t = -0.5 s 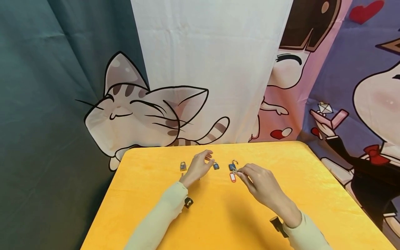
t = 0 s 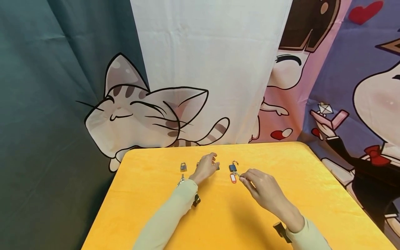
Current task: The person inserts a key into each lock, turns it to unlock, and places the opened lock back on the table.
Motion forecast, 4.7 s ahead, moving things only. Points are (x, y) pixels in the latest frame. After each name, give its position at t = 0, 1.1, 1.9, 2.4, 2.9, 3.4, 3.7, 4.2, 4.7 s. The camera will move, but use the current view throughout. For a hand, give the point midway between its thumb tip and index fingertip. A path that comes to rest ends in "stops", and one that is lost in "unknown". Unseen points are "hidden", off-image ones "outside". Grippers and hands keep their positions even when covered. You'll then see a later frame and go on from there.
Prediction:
small blue padlock: (218, 167) hidden (218, 165) (221, 160) (223, 158) (222, 161) (219, 161) (213, 161) (208, 160)
small silver keys: (239, 176) (236, 180) (236, 180) (236, 178) (237, 176) (233, 170) (229, 165) (226, 163) (220, 162)
left hand: (218, 160) (217, 168) (218, 169) (224, 164) (226, 159) (226, 162) (223, 163) (217, 164) (211, 163)
right hand: (240, 181) (236, 184) (236, 185) (236, 183) (237, 181) (234, 175) (231, 172) (227, 170) (222, 169)

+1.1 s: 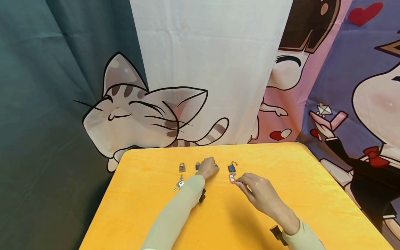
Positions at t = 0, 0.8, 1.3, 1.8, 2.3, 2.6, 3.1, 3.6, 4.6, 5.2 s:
small blue padlock: hidden (218, 166) (221, 161) (223, 159) (223, 162) (219, 162) (214, 163) (209, 161) (203, 161) (204, 162)
small silver keys: (236, 181) (236, 181) (236, 179) (236, 177) (233, 171) (229, 166) (225, 164) (220, 163) (212, 168) (211, 168)
left hand: (216, 169) (217, 170) (223, 164) (225, 159) (226, 162) (222, 164) (217, 164) (211, 163) (202, 161) (204, 163)
right hand: (235, 185) (236, 186) (236, 184) (237, 182) (234, 176) (231, 173) (227, 171) (221, 170) (212, 175) (212, 175)

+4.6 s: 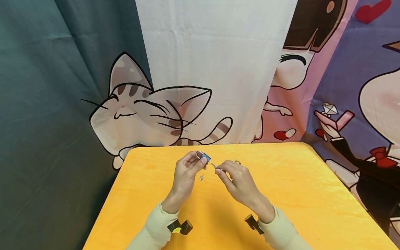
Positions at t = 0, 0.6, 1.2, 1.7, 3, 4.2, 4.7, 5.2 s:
small blue padlock: (205, 158) (206, 159) (207, 160) (206, 160) (207, 162) (206, 163) (208, 167) (211, 171)
small silver keys: (214, 166) (213, 167) (213, 167) (212, 167) (211, 170) (212, 170) (210, 176) (207, 176)
left hand: (205, 159) (206, 162) (207, 162) (207, 163) (209, 164) (208, 166) (211, 170) (214, 175)

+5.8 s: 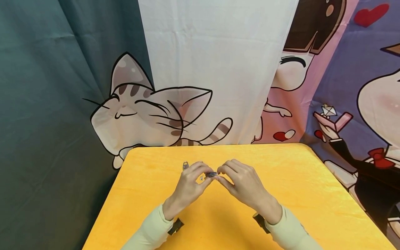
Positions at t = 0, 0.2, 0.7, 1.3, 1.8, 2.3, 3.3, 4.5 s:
small blue padlock: (212, 174) (212, 175) (213, 174) (215, 171) (215, 172) (214, 169) (216, 164) (222, 168)
left hand: (214, 178) (214, 178) (213, 178) (212, 175) (213, 174) (213, 171) (219, 167) (223, 171)
right hand: (216, 178) (217, 177) (219, 174) (223, 176) (222, 174) (228, 167) (230, 182) (229, 194)

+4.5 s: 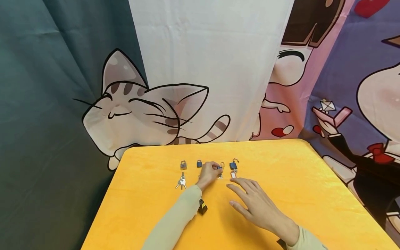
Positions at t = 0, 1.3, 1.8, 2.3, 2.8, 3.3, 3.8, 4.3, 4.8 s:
left hand: (221, 170) (218, 158) (213, 157) (204, 157) (196, 161) (193, 168) (192, 172) stops
right hand: (227, 194) (227, 184) (220, 174) (217, 163) (209, 158) (201, 164) (201, 170) (199, 175) (201, 177)

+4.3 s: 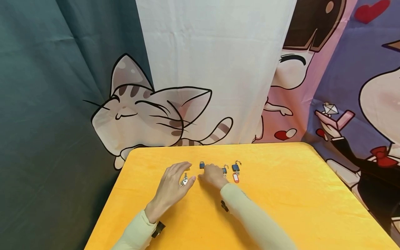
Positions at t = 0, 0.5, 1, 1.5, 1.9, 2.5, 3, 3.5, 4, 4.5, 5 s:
small silver key: hidden hidden hidden (205, 171) (209, 159) (210, 152) (213, 158) (208, 166) (205, 171) (204, 171) (208, 174)
left hand: (193, 172) (192, 173) (193, 174) (192, 174) (192, 174) (194, 171) (199, 167) (206, 169) (206, 173) stops
right hand: (202, 176) (203, 177) (204, 179) (205, 174) (210, 164) (211, 157) (215, 164) (212, 172) (206, 177) (209, 174) (207, 179)

